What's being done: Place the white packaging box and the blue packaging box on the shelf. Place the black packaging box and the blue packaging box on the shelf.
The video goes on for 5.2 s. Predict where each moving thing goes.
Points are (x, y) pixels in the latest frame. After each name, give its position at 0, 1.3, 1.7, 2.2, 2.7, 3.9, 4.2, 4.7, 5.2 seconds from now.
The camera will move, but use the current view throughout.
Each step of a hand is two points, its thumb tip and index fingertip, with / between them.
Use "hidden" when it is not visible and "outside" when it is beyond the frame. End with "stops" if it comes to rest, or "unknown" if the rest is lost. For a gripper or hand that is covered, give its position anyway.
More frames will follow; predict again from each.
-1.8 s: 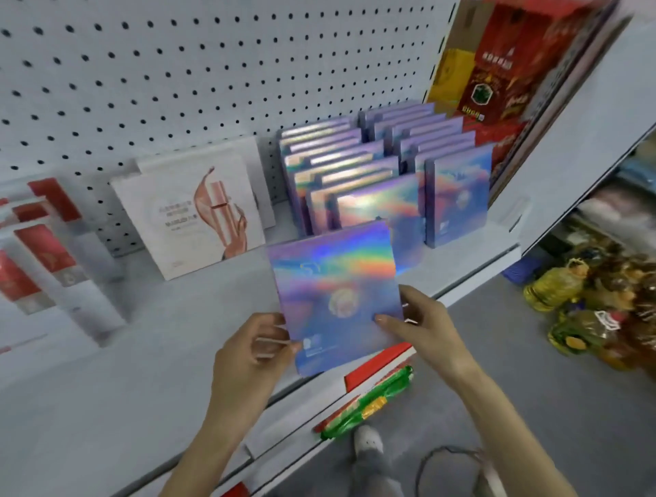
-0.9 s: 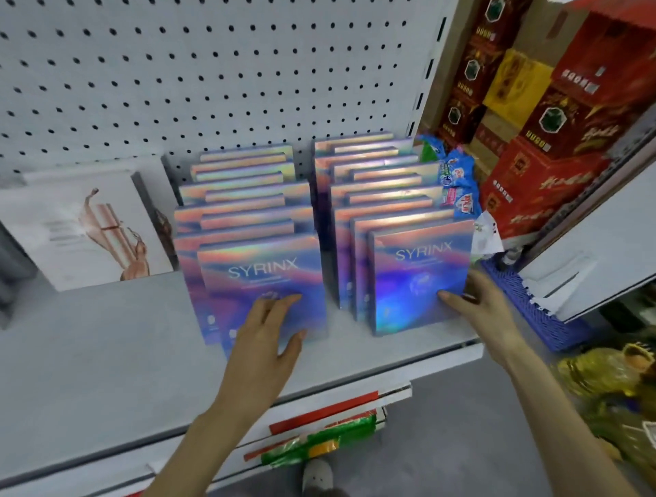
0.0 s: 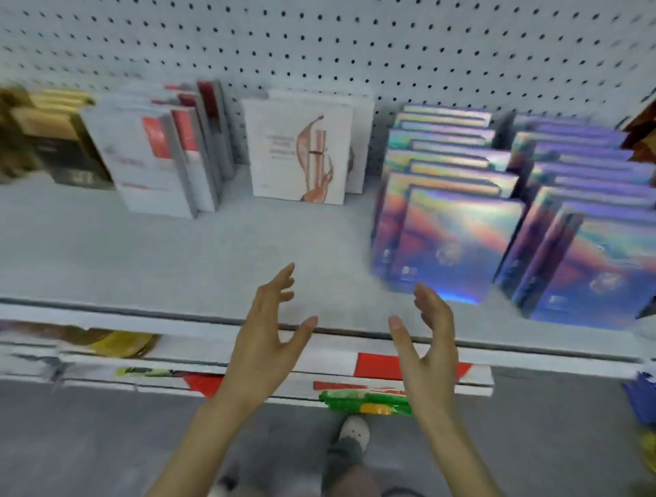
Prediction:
left hand: (316, 318)/(295, 262) outside outside outside outside outside outside outside outside
right hand: (396, 320)/(415, 284) outside outside outside outside outside outside outside outside

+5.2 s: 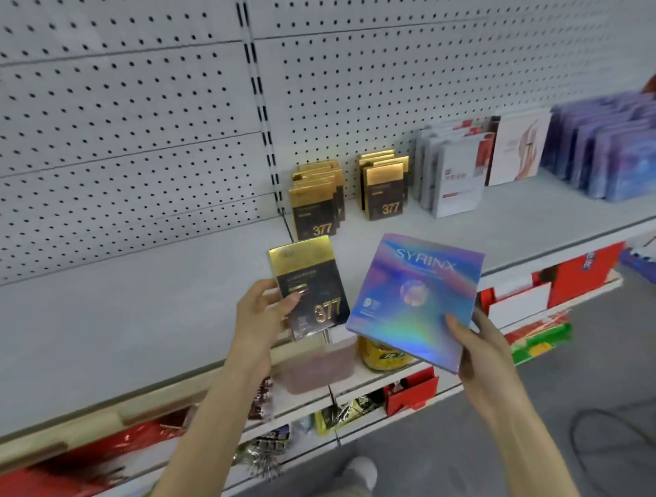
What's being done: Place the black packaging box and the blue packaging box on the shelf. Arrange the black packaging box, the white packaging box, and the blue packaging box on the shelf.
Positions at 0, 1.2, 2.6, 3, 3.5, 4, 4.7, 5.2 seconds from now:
black and gold 377 box: (309, 287) (393, 191) hidden hidden hidden (397, 192) stops
holographic blue SYRINX box: (416, 300) (462, 217) outside outside (654, 166) outside hidden hidden
left hand: (294, 294)/(290, 284) (387, 202)/(370, 197) outside (635, 193)/(637, 186) (625, 186)/(617, 184) (632, 219)/(613, 209) (571, 337)/(539, 326) (399, 364)/(377, 342)
right hand: (443, 318)/(442, 302) (485, 227)/(485, 219) outside outside outside outside (584, 296)/(563, 258) (436, 314)/(425, 273)

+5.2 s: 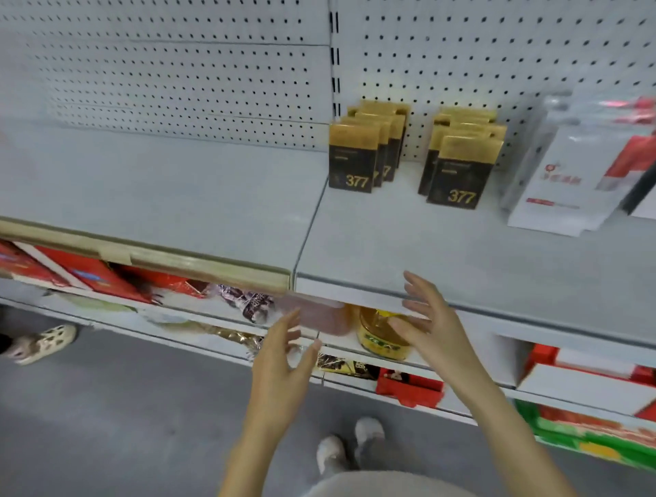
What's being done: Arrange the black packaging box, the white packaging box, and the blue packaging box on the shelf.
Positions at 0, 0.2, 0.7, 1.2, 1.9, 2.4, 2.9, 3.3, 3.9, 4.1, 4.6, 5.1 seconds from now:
left hand: (317, 342)/(305, 309) (307, 286)/(293, 251) (327, 180)/(311, 151) (358, 166)/(351, 139) (358, 158)/(352, 120) (357, 147)/(349, 124) (355, 159)/(349, 136) (352, 155)/(344, 143) (350, 146)/(338, 128) (352, 146)/(348, 130) (348, 146)/(351, 132) (358, 98)/(349, 65)
right hand: (389, 320)/(402, 271) (378, 268)/(398, 229) (368, 162)/(413, 150) (370, 148)/(390, 132) (369, 133)/(389, 131) (376, 141)/(388, 131) (380, 144)/(383, 139) (388, 145)/(386, 135) (405, 143)/(403, 140) (392, 142)/(389, 139) (384, 146)/(384, 139) (438, 124)/(440, 88)

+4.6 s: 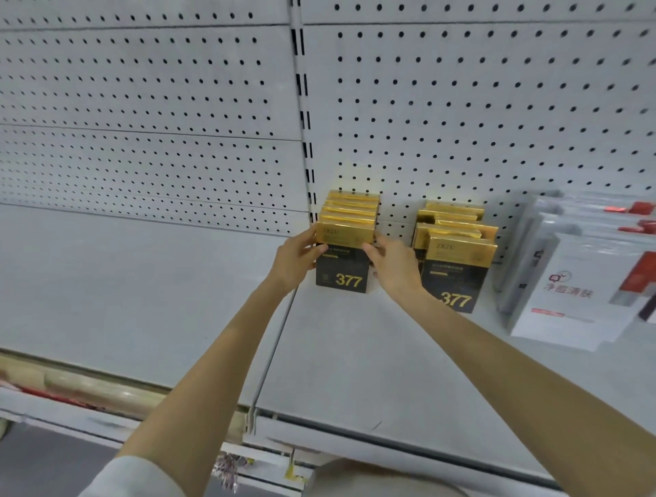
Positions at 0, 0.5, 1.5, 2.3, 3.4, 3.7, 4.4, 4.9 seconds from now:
black and gold 377 box: (456, 276) (456, 276) (447, 271) (437, 271) stops
row of black and gold 377 boxes: (452, 247) (452, 247) (447, 246) (438, 245) stops
row of white and red boxes: (579, 274) (579, 274) (579, 274) (579, 274) (579, 274) (585, 273) (571, 273) (559, 272)
left hand: (323, 241)/(327, 225) (331, 202)/(320, 166) (430, 278)/(415, 236) (419, 269)/(403, 236) (446, 285)/(421, 253) (552, 307)/(517, 258) (561, 293)/(522, 263) (549, 291)/(517, 260)
right hand: (364, 245)/(363, 235) (422, 230)/(421, 191) (452, 241)/(461, 217) (454, 253)/(468, 229) (596, 251)/(641, 209) (603, 278)/outside (599, 276)/(633, 237) (591, 277)/(588, 245)

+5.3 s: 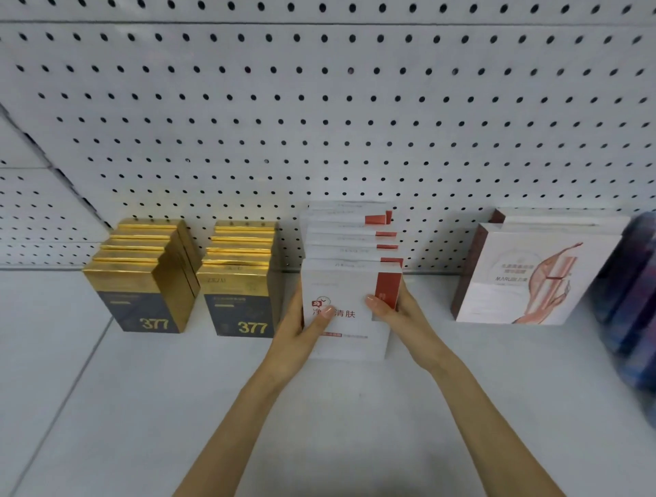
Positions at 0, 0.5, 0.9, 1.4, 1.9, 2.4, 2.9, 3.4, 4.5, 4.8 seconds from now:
pair of white serum-print boxes: (536, 272) (536, 272) (536, 272) (536, 272) (536, 272) (536, 272) (536, 272) (527, 269) (478, 270) (474, 272)
left hand: (335, 310)/(326, 280) (339, 300)/(316, 261) (324, 324)/(307, 290) (327, 322)/(307, 289) (320, 337)/(308, 301) (315, 335)/(309, 307) (395, 356)/(388, 346) (480, 310)/(454, 274) (433, 306)/(398, 274) (479, 347)/(456, 312)
right hand: (361, 299)/(368, 265) (358, 301)/(377, 256) (366, 305)/(385, 265) (373, 301)/(385, 275) (377, 319)/(378, 306) (374, 315)/(379, 300) (508, 311)/(529, 288) (526, 287)/(573, 268) (507, 282)/(513, 272) (545, 320)/(568, 280)

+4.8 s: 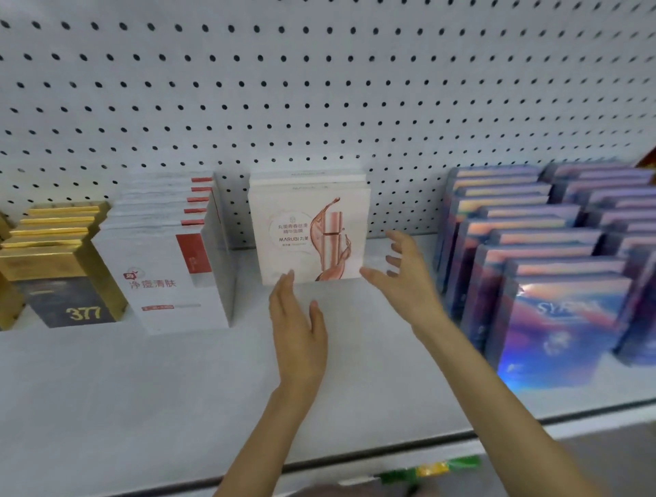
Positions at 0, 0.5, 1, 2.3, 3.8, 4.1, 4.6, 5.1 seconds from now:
holographic blue SYRINX box: (559, 333) (548, 333) (524, 332) (541, 326) (543, 326) (527, 326) (533, 303) (567, 300)
row of holographic blue SYRINX boxes: (518, 256) (497, 253) (475, 250) (495, 254) (502, 251) (496, 251) (505, 237) (541, 235)
left hand: (311, 300)/(287, 270) (532, 332)/(499, 281) (534, 333)/(466, 290) (539, 306)/(476, 243) (524, 319)/(467, 266) (511, 334)/(457, 283) (525, 311)/(458, 265) (522, 208)/(465, 184)
right hand: (361, 266)/(384, 230) (570, 304)/(638, 251) (574, 312)/(601, 260) (596, 273)/(618, 203) (576, 318)/(568, 254) (539, 339)/(547, 281) (546, 313)/(544, 265) (601, 191)/(572, 168)

